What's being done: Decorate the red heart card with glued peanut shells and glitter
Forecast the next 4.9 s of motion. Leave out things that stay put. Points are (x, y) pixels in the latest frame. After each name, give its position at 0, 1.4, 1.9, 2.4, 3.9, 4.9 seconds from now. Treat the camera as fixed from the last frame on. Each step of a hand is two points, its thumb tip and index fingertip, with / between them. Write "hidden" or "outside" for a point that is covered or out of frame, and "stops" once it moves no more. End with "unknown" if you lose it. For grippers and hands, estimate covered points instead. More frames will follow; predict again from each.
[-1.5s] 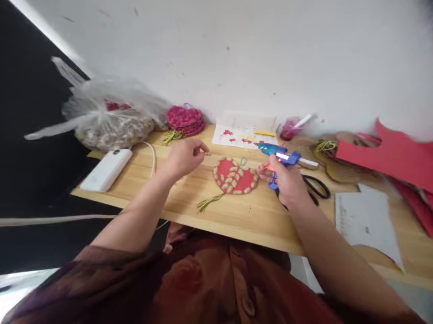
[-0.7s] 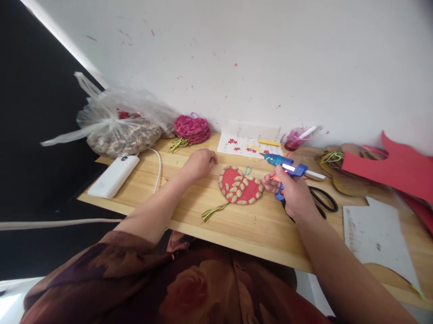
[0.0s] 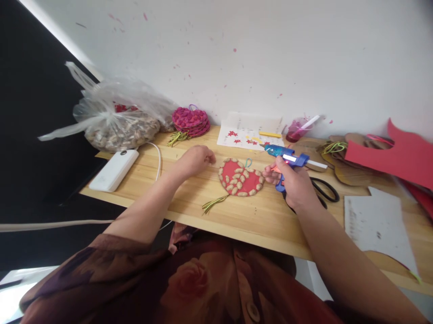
left hand: (204, 161)/(213, 163) (198, 162)/(194, 165) (197, 165)/(201, 163) (217, 168)/(219, 168) (227, 170)/(230, 172) (210, 164)/(212, 165)

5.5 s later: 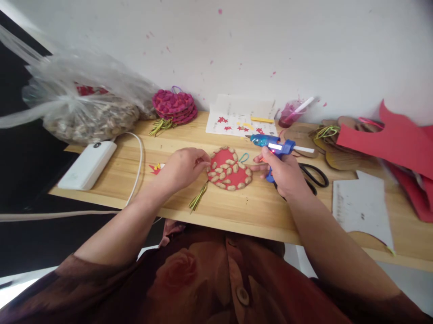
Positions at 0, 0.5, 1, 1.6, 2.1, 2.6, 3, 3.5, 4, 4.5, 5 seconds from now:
blue hot glue gun: (272, 145) (273, 146) (275, 144) (278, 144) (278, 144) (274, 145) (278, 144) (281, 142) (284, 140) (286, 148) (284, 149)
red heart card with peanut shells and tassel: (229, 171) (234, 173) stops
peanut shell: hidden hidden hidden hidden hidden hidden hidden hidden (239, 150) (238, 133) (237, 134)
left hand: (207, 164)/(208, 165) (211, 174)/(215, 169) (218, 168)/(218, 161) (222, 157)/(221, 159) (225, 158)/(226, 159) (227, 159)/(227, 160) (228, 157)/(227, 160) (230, 158)/(229, 162) (239, 151)/(236, 152) (242, 131)/(234, 142) (242, 131)/(233, 144)
right hand: (260, 146)/(261, 154) (260, 147)/(259, 154) (265, 146)/(260, 151) (267, 146)/(263, 151) (267, 146)/(262, 153) (263, 147)/(259, 156) (267, 145)/(263, 151) (269, 144)/(263, 155) (272, 144)/(265, 156) (274, 157)/(264, 166) (272, 157)/(264, 169)

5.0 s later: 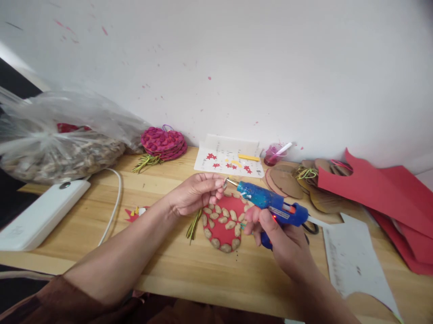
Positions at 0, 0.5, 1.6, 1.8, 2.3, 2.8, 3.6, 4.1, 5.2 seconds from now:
right hand: (260, 211)/(253, 221) (259, 212)/(252, 222) (260, 212)/(253, 225) (260, 212)/(253, 225) (260, 211)/(253, 224) (259, 211)/(252, 225) (260, 210)/(252, 225) (259, 210)/(253, 223) (254, 217)/(247, 229)

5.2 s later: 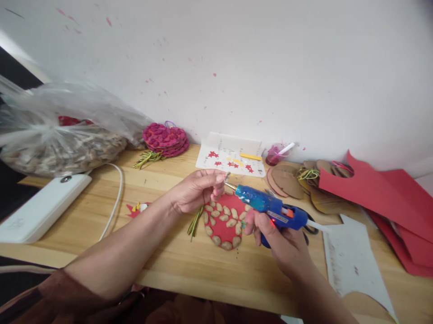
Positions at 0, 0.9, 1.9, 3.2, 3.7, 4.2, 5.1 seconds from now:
blue hot glue gun: (269, 205) (268, 205) (269, 206) (265, 193) stops
left hand: (229, 177)/(216, 187) (228, 177)/(215, 186) (228, 177)/(216, 186) (223, 199)/(221, 201) (221, 198)/(220, 200) stops
right hand: (257, 216)/(249, 228) (257, 215)/(250, 228) (258, 214)/(251, 229) (255, 191)/(248, 200) stops

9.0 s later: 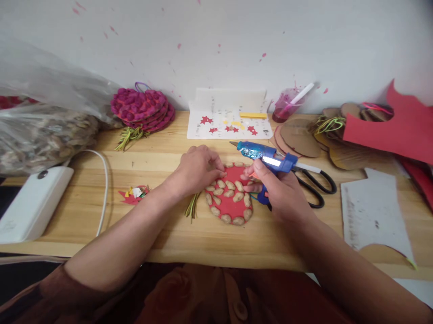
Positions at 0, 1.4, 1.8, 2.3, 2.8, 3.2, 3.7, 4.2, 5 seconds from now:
blue hot glue gun: (268, 157) (268, 157) (268, 157) (268, 158) (270, 157) (272, 156) (279, 154) stops
red heart card with peanut shells and tassel: (229, 193) (229, 193) (229, 193) (229, 193) (229, 193) (229, 193) (230, 188) (232, 175) (232, 173)
left hand: (221, 173)/(220, 172) (225, 172)/(220, 170) (225, 172)/(220, 168) (226, 168)/(219, 167) (224, 172)/(219, 166) (220, 152)/(210, 162) (210, 195)/(210, 187) (218, 187)/(216, 185) (223, 182)/(224, 186)
right hand: (252, 160)/(249, 169) (255, 159)/(251, 169) (254, 160)/(250, 170) (255, 161)/(249, 171) (256, 159)/(251, 170) (258, 158)/(255, 169) (264, 155)/(259, 168) (275, 151)/(263, 165) (266, 153)/(261, 162)

